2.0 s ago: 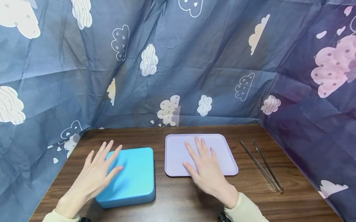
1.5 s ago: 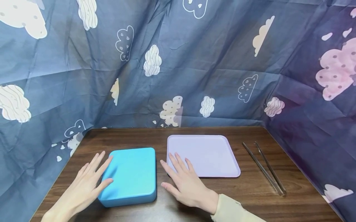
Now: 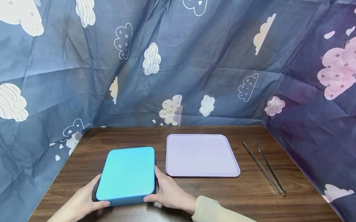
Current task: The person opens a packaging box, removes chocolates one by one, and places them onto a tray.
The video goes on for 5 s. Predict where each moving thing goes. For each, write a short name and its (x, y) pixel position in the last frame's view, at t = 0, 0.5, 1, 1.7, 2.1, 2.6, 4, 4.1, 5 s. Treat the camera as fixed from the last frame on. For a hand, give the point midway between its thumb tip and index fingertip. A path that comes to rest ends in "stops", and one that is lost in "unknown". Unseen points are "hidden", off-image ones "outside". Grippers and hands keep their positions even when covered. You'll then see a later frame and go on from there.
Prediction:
blue square tin lid: (128, 172) (128, 172) (130, 172) (130, 173) (130, 172) (130, 172) (129, 157) (128, 153) (132, 125)
left hand: (111, 187) (111, 188) (112, 189) (112, 188) (112, 188) (113, 185) (107, 160) (106, 154) (116, 122)
right hand: (155, 180) (155, 181) (157, 179) (156, 181) (156, 181) (159, 181) (158, 159) (158, 155) (164, 126)

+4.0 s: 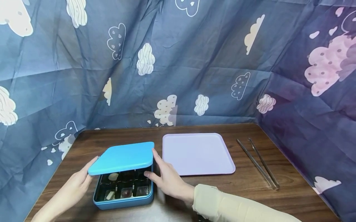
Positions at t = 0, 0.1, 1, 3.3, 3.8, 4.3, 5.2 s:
blue square tin lid: (125, 157) (124, 153) (127, 125) (133, 138) stops
left hand: (103, 162) (101, 156) (111, 123) unknown
right hand: (154, 159) (154, 155) (159, 126) (159, 136) (157, 133) (156, 131) (166, 139)

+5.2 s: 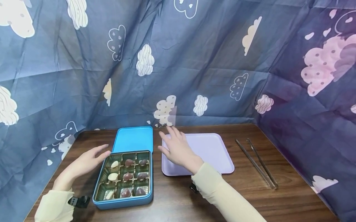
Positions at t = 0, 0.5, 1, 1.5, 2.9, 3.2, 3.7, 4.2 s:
metal tongs: (258, 164) (258, 164) (258, 164) (258, 164) (260, 157) (259, 152) (251, 135) (223, 133)
left hand: (115, 148) (111, 158) (112, 164) (112, 166) stops
right hand: (165, 139) (197, 137) (229, 140) (254, 146) (267, 164) (268, 160) (259, 149) (233, 144)

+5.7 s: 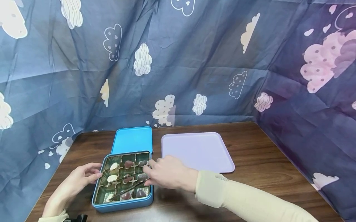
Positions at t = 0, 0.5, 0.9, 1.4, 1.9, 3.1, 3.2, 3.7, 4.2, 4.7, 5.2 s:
metal tongs: (132, 181) (126, 182) (120, 184) (111, 188) (115, 186) (166, 150) (173, 150) (188, 155) (192, 162) (190, 165) (190, 165)
white square chocolate: (109, 197) (109, 197) (109, 197) (107, 197) (107, 196) (143, 152) (150, 150) (167, 152) (173, 163) (170, 167) (170, 167)
right hand: (154, 177) (146, 175) (138, 173) (125, 180) (132, 181) (184, 155) (189, 155) (202, 159) (206, 166) (203, 169) (204, 169)

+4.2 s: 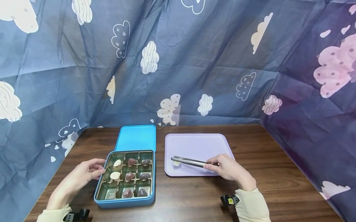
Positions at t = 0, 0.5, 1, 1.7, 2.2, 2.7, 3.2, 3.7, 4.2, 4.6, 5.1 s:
metal tongs: (196, 163) (194, 166) (194, 166) (194, 162) (182, 162) (157, 176) (140, 179) (132, 184) (133, 184) (138, 177) (158, 161)
brown square chocolate: (128, 194) (128, 194) (128, 194) (128, 194) (128, 194) (128, 194) (128, 194) (128, 194) (127, 192) (128, 186) (145, 169)
right hand: (210, 168) (207, 170) (208, 171) (206, 165) (197, 164) (177, 175) (160, 172) (145, 175) (146, 177) (155, 170) (178, 154)

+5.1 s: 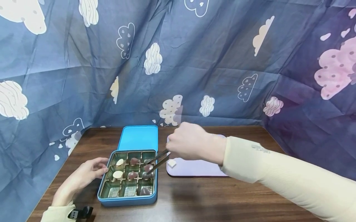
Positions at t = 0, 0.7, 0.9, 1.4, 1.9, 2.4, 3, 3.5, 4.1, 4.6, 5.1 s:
metal tongs: (161, 160) (212, 146) (217, 147) (226, 151) (225, 158) (221, 164) (220, 165) (224, 164) (221, 164) (208, 172) (190, 171)
brown square chocolate: (148, 168) (190, 153) (196, 153) (203, 152) (202, 155) (197, 160) (197, 162) (193, 161) stops
right hand: (181, 153) (229, 146) (235, 147) (245, 153) (243, 161) (237, 166) (235, 167) (237, 166) (235, 166) (222, 173) (203, 167)

